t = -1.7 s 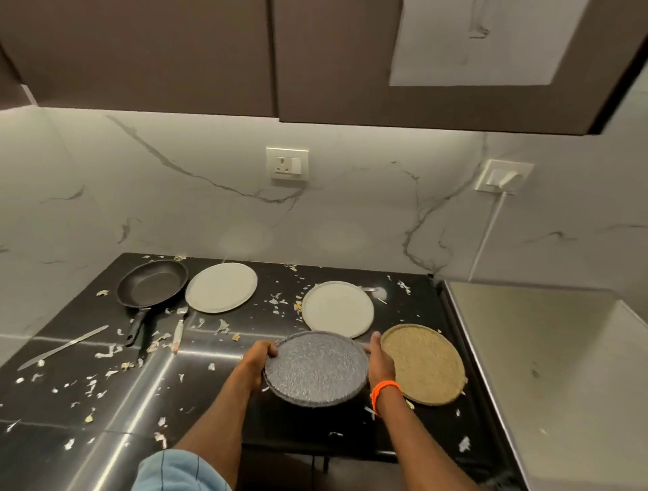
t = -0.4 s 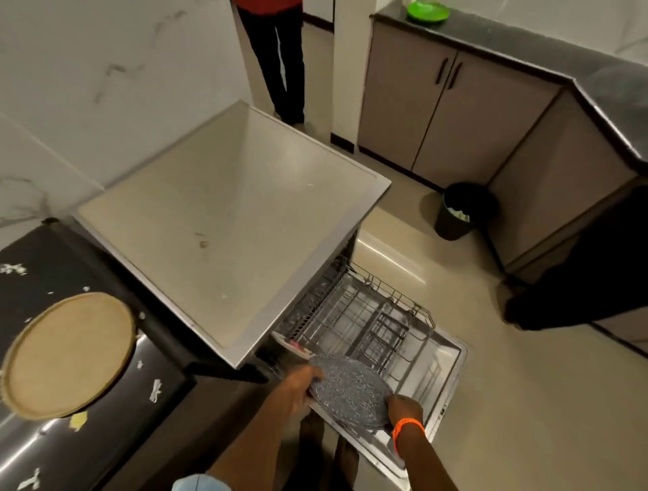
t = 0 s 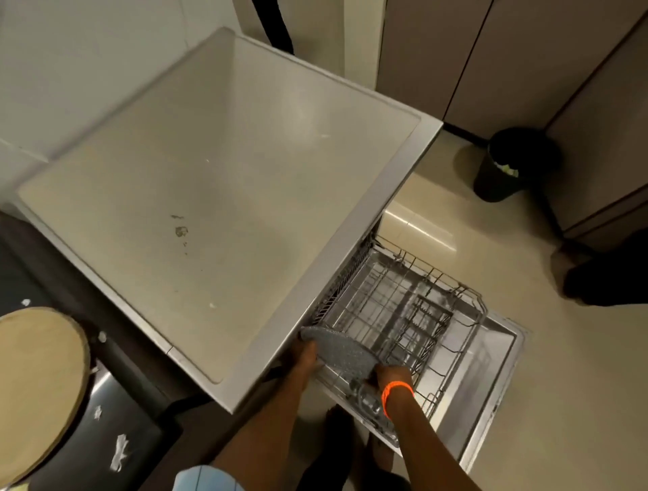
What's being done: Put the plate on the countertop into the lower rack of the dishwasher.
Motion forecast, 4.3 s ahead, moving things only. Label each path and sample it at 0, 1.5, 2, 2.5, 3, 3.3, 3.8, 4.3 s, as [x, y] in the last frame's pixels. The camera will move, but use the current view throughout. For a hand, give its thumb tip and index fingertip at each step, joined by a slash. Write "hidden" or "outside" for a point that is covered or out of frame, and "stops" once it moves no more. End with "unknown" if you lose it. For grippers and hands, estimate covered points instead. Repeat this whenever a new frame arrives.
grey speckled plate: [340, 352] [328, 337] hidden hidden hidden hidden hidden hidden
tan plate: [28, 395] [28, 395] [28, 395] [28, 395] [11, 398] [28, 385] [31, 373] [31, 355]
left hand: [313, 342]/[307, 337] [335, 355]/[315, 336] [321, 380]/[326, 390] [100, 476]/outside outside outside outside outside
right hand: [373, 377]/[370, 379] [342, 336]/[344, 341] [335, 341]/[334, 361] [177, 394]/[191, 413] outside/[7, 455] outside/[5, 430] outside/[37, 359] outside/[20, 358]

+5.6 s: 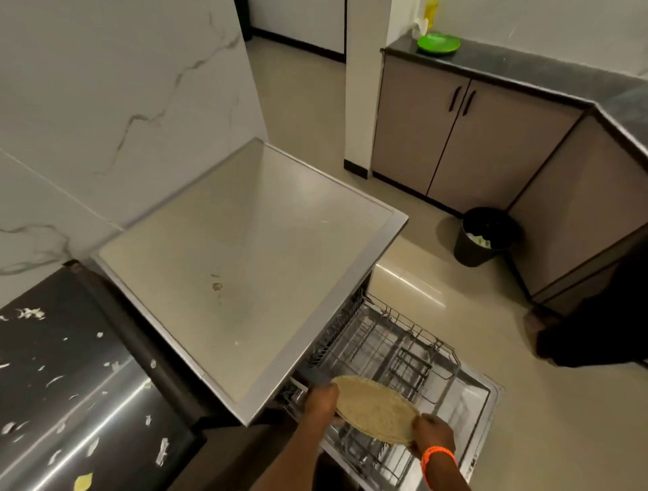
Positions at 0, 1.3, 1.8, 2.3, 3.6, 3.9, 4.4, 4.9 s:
tan plate: [376, 409] hidden [326, 371] stops

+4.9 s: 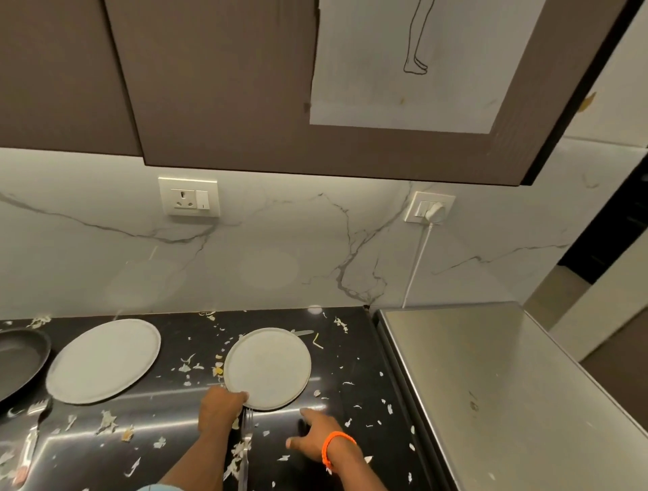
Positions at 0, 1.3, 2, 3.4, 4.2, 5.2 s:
white plate: [267, 368] [297, 374] [482, 420] outside outside outside
left hand: [246, 398]/[231, 401] [258, 378]/[266, 364] [459, 413]/[460, 404] outside outside outside
right hand: [289, 441]/[302, 412] [331, 394]/[333, 387] [574, 459]/[560, 469] outside outside outside

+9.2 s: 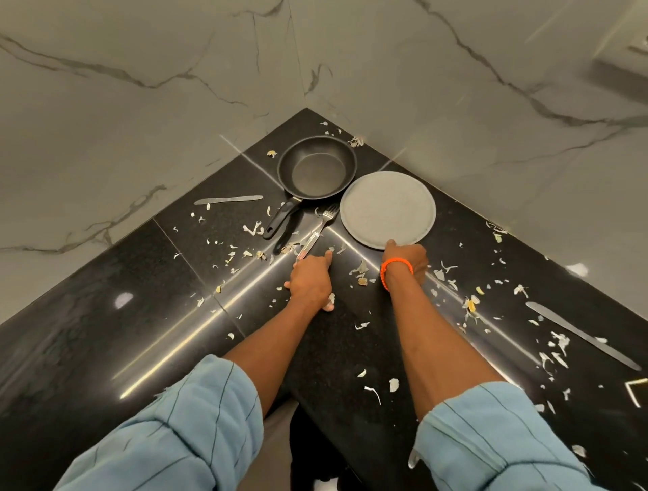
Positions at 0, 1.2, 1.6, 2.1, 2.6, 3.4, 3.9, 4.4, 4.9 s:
white plate: [388, 210] [380, 203] [390, 214] [406, 278] [480, 346] outside hidden outside outside
left hand: [326, 307]/[327, 250] [317, 289]/[327, 243] [321, 295]/[328, 244] [348, 309]/[324, 283] [416, 321]/[421, 336] outside unknown
right hand: [390, 242]/[399, 252] [388, 214]/[413, 227] [417, 223]/[445, 217] [438, 253]/[434, 243] [569, 384]/[575, 377] unknown

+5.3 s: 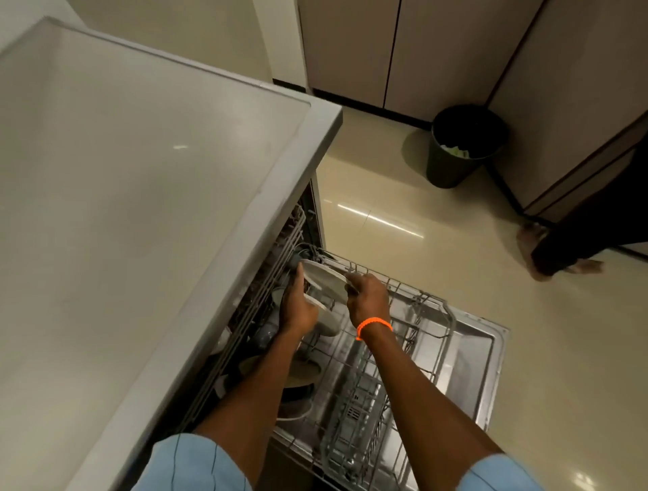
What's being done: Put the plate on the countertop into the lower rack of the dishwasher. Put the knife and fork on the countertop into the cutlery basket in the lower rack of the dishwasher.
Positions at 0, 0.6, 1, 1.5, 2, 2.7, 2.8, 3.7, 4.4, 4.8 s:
white plate: [327, 281] [308, 288] [302, 287] [302, 287] [302, 287] [302, 287] [302, 287] hidden hidden hidden
left hand: [305, 309]/[297, 262] [296, 310]/[291, 273] [305, 319]/[296, 285] [301, 320]/[300, 290] [144, 427]/[170, 371] unknown
right hand: [352, 290]/[346, 281] [336, 301]/[323, 282] [345, 305]/[335, 282] [346, 314]/[336, 289] [210, 444]/[184, 393] unknown

